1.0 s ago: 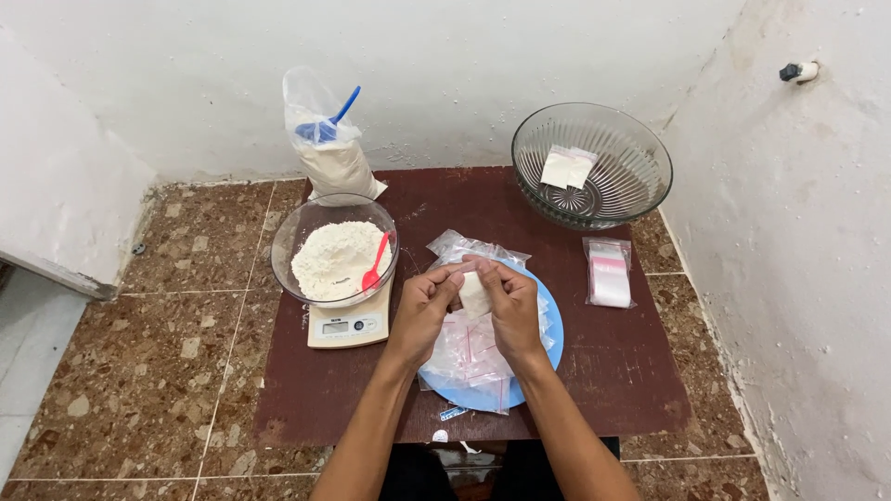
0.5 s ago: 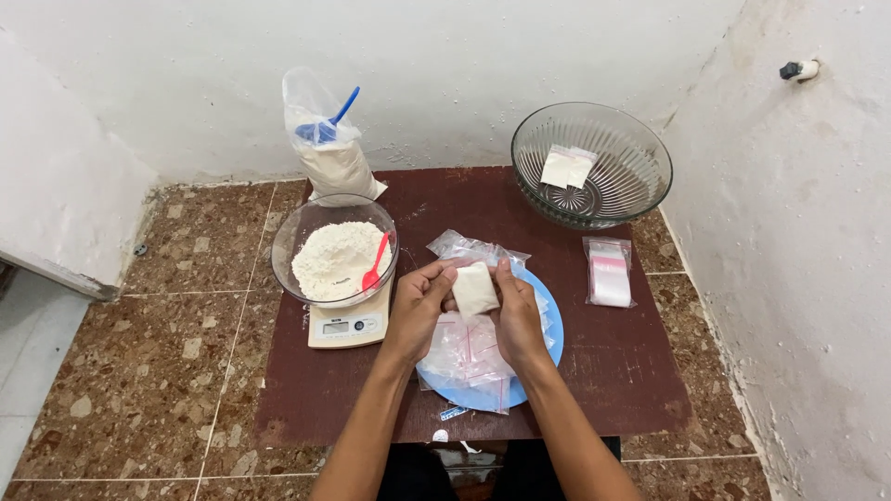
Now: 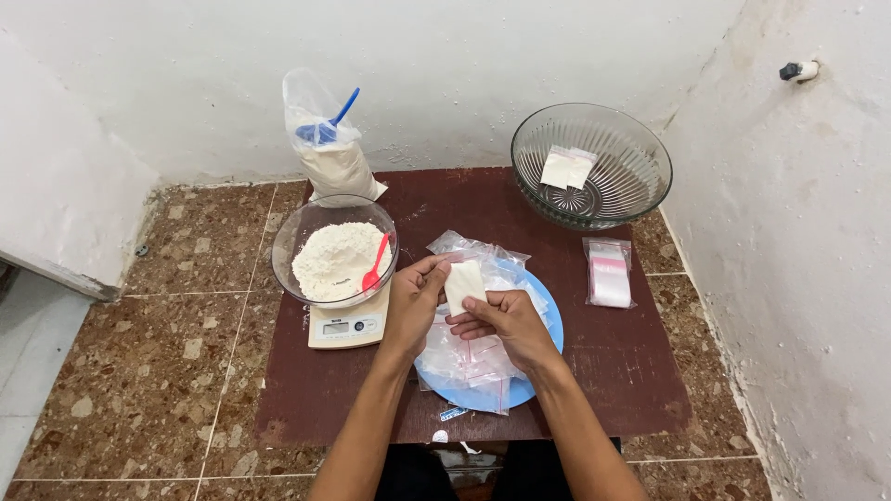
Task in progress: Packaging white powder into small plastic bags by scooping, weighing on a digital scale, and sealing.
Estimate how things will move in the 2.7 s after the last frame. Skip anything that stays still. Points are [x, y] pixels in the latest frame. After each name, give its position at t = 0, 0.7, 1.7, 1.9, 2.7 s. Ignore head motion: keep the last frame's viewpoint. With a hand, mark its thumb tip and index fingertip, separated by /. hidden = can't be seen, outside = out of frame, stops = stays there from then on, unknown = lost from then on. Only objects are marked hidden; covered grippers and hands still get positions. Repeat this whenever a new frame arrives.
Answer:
left hand: [446, 264]/[460, 254] [445, 269]/[457, 259] [443, 268]/[455, 257] [445, 266]/[459, 256] [408, 250]/[462, 254]
right hand: [460, 301]/[457, 311] [464, 314]/[463, 308] [455, 306]/[445, 318] [459, 318]/[445, 309] [534, 266]/[469, 272]

